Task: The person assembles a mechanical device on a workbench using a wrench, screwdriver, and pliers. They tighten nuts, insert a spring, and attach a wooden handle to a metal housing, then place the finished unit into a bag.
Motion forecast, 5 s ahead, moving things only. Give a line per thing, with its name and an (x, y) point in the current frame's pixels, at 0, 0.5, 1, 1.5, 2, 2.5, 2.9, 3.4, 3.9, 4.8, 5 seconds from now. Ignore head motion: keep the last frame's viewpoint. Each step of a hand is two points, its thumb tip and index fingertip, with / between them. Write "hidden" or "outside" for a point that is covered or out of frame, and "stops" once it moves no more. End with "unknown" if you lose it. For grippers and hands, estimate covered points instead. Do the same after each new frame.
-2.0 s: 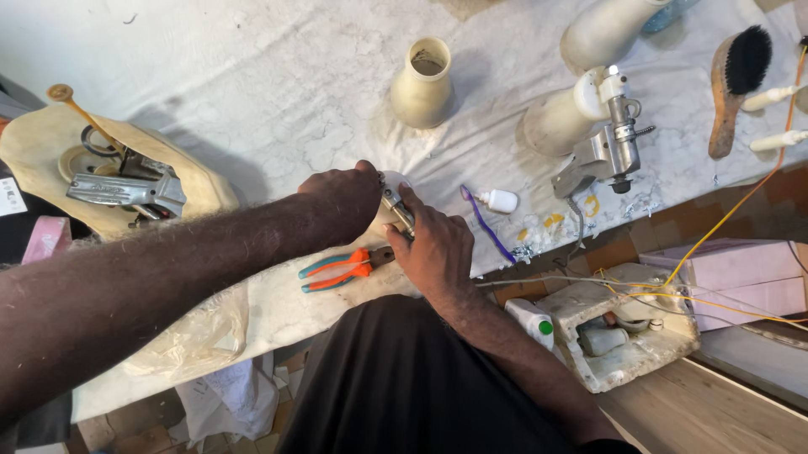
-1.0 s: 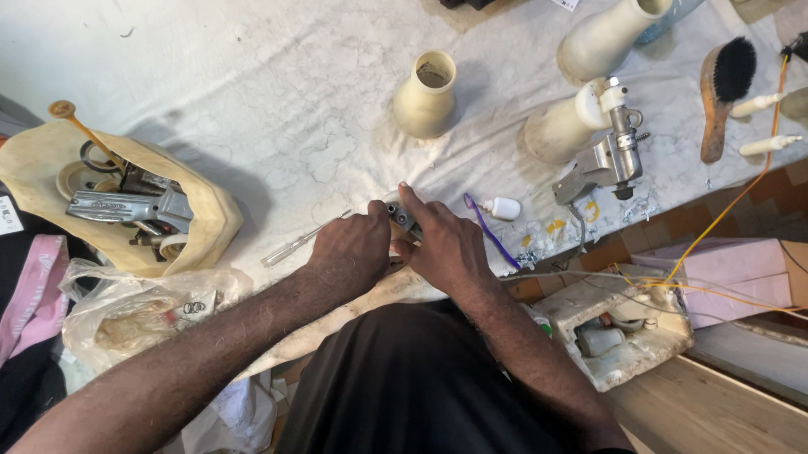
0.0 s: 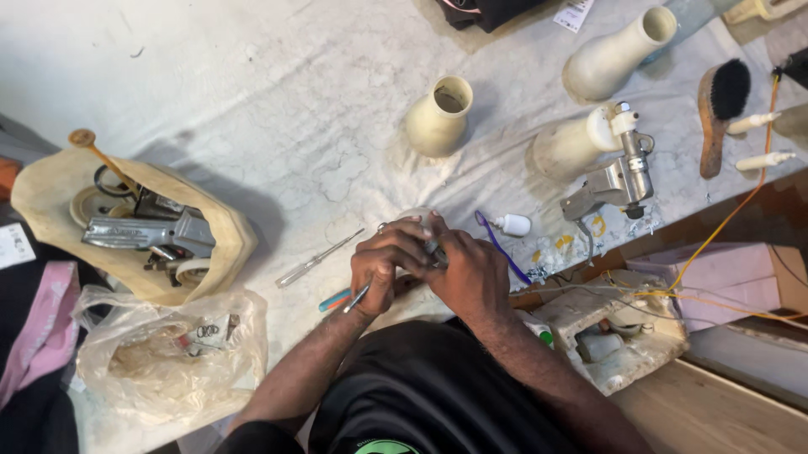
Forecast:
metal spray gun with white bottle: (431, 240) (430, 234) (423, 242) (419, 258) (423, 258) (458, 234) (453, 234) (453, 232) (446, 237) (437, 240) (437, 241)
small adjustable wrench: (360, 294) (366, 286) (371, 302) (344, 307) (315, 293) (337, 274) (339, 284) (357, 281) (419, 223) (413, 230) (414, 228)
left hand: (383, 268)/(412, 271) (398, 246)/(426, 259) (408, 253)/(424, 275) (388, 284)/(406, 286) (325, 278)/(355, 260) (357, 254)/(357, 230) (361, 275)/(360, 263) (368, 293)/(346, 283) (424, 236)/(408, 228) (387, 257)/(396, 241) (415, 251)/(387, 241)
right hand: (418, 265)/(434, 218) (420, 266)/(442, 220) (411, 263)/(431, 223) (407, 293)/(431, 235) (433, 306)/(436, 227) (469, 268)/(473, 210) (463, 265)/(467, 192) (451, 246)/(451, 198) (449, 255)/(443, 202) (433, 260)/(435, 210) (432, 259)/(436, 211)

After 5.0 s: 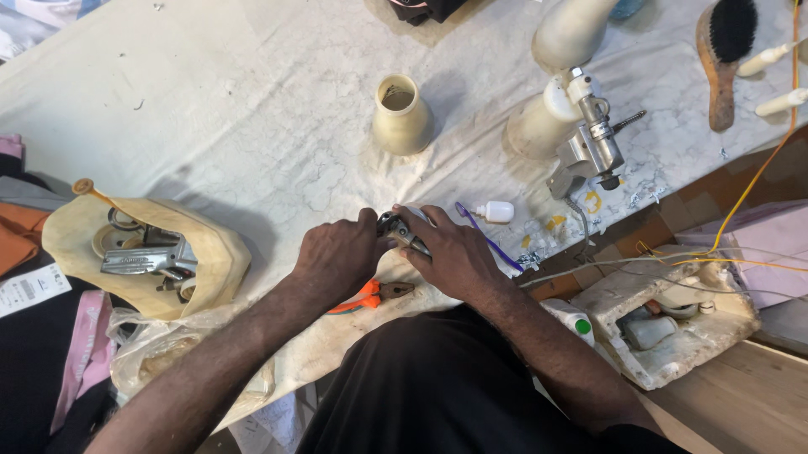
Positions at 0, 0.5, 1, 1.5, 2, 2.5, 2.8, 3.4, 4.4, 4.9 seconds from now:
metal spray gun with white bottle: (404, 236) (406, 232) (402, 235) (417, 238) (427, 256) (434, 259) (432, 259) (414, 228) (417, 238) (430, 248)
small adjustable wrench: (381, 226) (381, 241) (380, 258) (380, 275) (351, 274) (355, 283) (358, 284) (375, 291) hidden hidden
left hand: (383, 248)/(357, 241) (375, 243)/(366, 238) (374, 245)/(367, 238) (382, 299)/(391, 245) (377, 238)/(418, 230) (387, 249)/(416, 250) (391, 259)/(417, 247) (413, 244)/(419, 248) (450, 275)/(442, 277) (445, 273)/(444, 267)
right hand: (401, 254)/(398, 206) (404, 253)/(401, 206) (401, 257)/(397, 208) (418, 272)/(424, 196) (423, 281)/(423, 221) (439, 277)/(437, 229) (434, 277)/(433, 233) (440, 285)/(439, 217) (446, 272)/(458, 227) (467, 265)/(468, 235)

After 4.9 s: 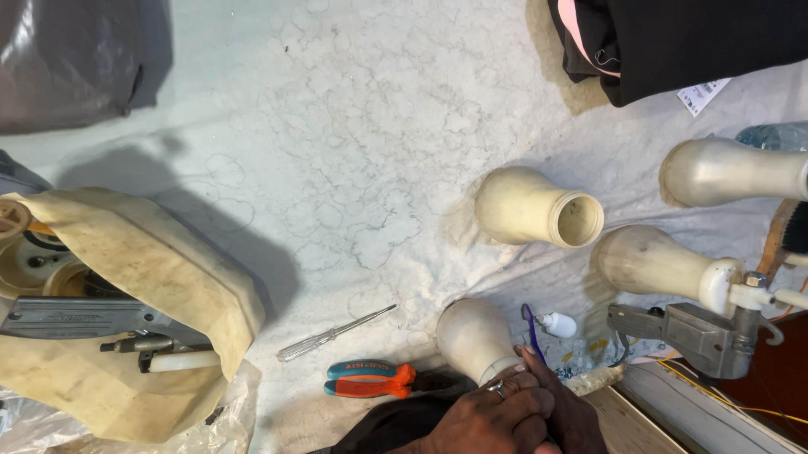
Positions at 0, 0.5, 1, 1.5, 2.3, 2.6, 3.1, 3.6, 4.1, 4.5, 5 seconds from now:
metal spray gun with white bottle: (482, 346) (481, 347) (481, 348) (481, 348) (496, 382) (486, 367) (486, 360) (492, 392) (470, 336) (474, 339) (490, 373)
small adjustable wrench: hidden hidden hidden hidden outside (437, 389) outside outside outside (433, 449) (403, 439)
left hand: (540, 440)/(532, 423) (541, 441)/(527, 430) (535, 438)/(526, 428) (556, 441)/(534, 427) (520, 448)/(511, 391) (470, 347)/(476, 339) (478, 409)/(494, 363) (476, 409)/(505, 385) (499, 418)/(527, 391) (504, 425)/(530, 392) (445, 387)/(446, 366)
right hand: (533, 398)/(531, 351) (533, 401)/(530, 354) (536, 399)/(532, 355) (538, 396)/(534, 355) (490, 411)/(515, 346) (497, 399)/(509, 330) (488, 387)/(501, 318) (472, 415)/(512, 341) (510, 412)/(520, 340) (524, 412)/(529, 350) (489, 421)/(519, 349)

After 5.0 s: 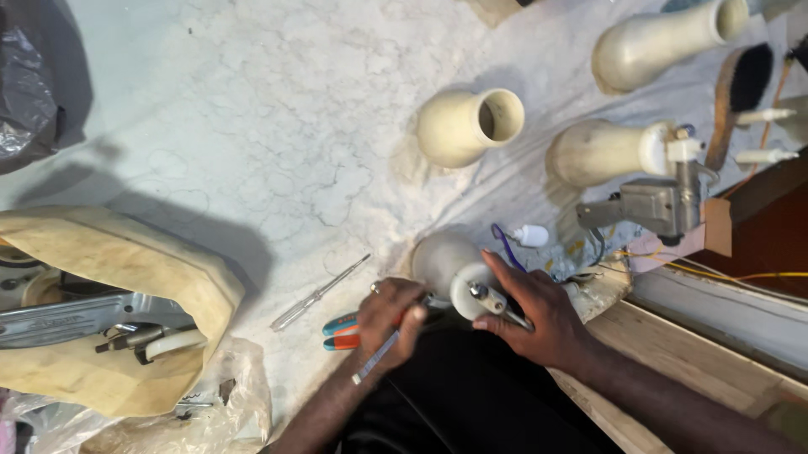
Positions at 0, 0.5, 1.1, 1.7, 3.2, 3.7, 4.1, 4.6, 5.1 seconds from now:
metal spray gun with white bottle: (470, 285) (470, 274) (471, 263) (466, 268) (456, 278) (447, 276) (446, 281) (446, 268) (448, 295)
small adjustable wrench: (385, 346) (311, 176) stops
clear-handled screwdriver: (318, 294) (318, 294) (318, 286) (499, 405) hidden hidden hidden hidden (500, 340)
left hand: (426, 303)/(424, 286) (339, 242)/(311, 217) (321, 291)/(308, 275) (434, 349)/(408, 349) (421, 403)/(449, 404) (445, 406)/(448, 407) (472, 381)/(456, 404) (451, 366)/(439, 378) (457, 392)/(444, 319)
right hand: (479, 328)/(490, 255) (470, 304)/(481, 232) (474, 291)/(486, 223) (461, 291)/(477, 226) (449, 299)/(448, 256) (441, 300)/(440, 258) (443, 305)/(447, 259) (439, 293)/(443, 243) (444, 316)/(446, 263)

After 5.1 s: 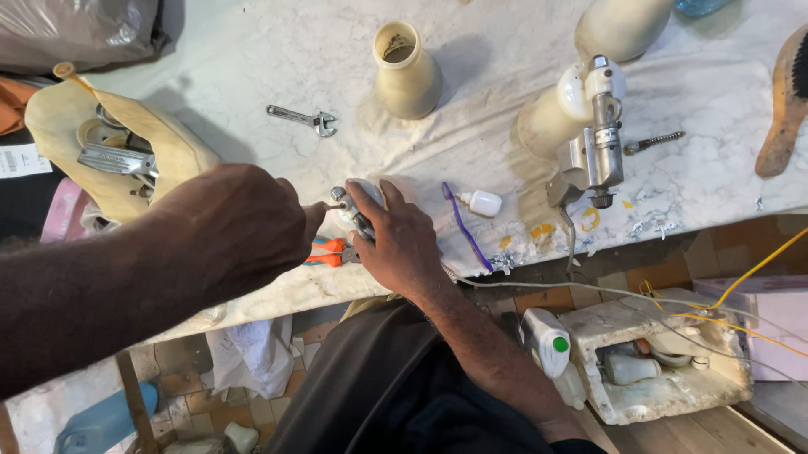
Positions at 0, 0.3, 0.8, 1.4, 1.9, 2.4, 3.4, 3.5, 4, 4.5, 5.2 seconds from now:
clear-handled screwdriver: (326, 208) (331, 203) (322, 215) (323, 216) (321, 219) (311, 226) (320, 207) (320, 208) (315, 209) (328, 205) (325, 208)
left hand: (289, 251)/(306, 197) (285, 254)/(318, 205) (277, 273)/(292, 227) (284, 276)/(291, 237) (285, 278)/(302, 236) (301, 244)/(313, 236) (255, 212)/(286, 182) (273, 226)/(282, 194) (264, 246)/(244, 247) (277, 260)/(279, 201) (262, 250)/(292, 206)
right hand: (355, 236)/(351, 176) (359, 240)/(352, 175) (364, 249)/(352, 181) (366, 247)/(350, 183) (365, 252)/(354, 184) (362, 246)/(350, 179) stops

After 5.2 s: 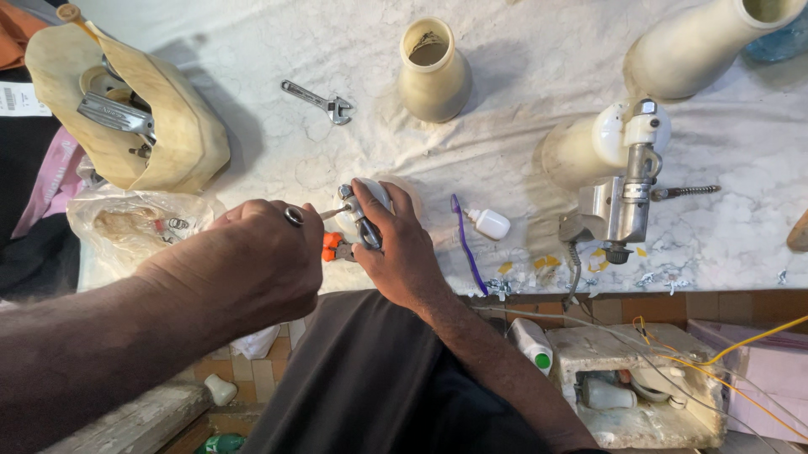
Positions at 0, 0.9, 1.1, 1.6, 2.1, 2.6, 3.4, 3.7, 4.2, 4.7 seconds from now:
clear-handled screwdriver: (324, 214) (313, 204) (329, 206) (318, 210) (324, 204) (329, 208) (297, 208) (296, 210) (304, 206) (335, 206)
left hand: (251, 250)/(290, 207) (267, 213)/(267, 189) (253, 212)/(243, 205) (300, 224)/(262, 229) (240, 207)/(213, 207) (260, 246)/(237, 248) (256, 236)/(236, 208) (253, 231)/(230, 214) (259, 224)/(227, 206) (236, 203)/(234, 193)
right hand: (356, 249)/(357, 180) (359, 244)/(354, 177) (361, 246)/(357, 179) (362, 242)/(359, 177) stops

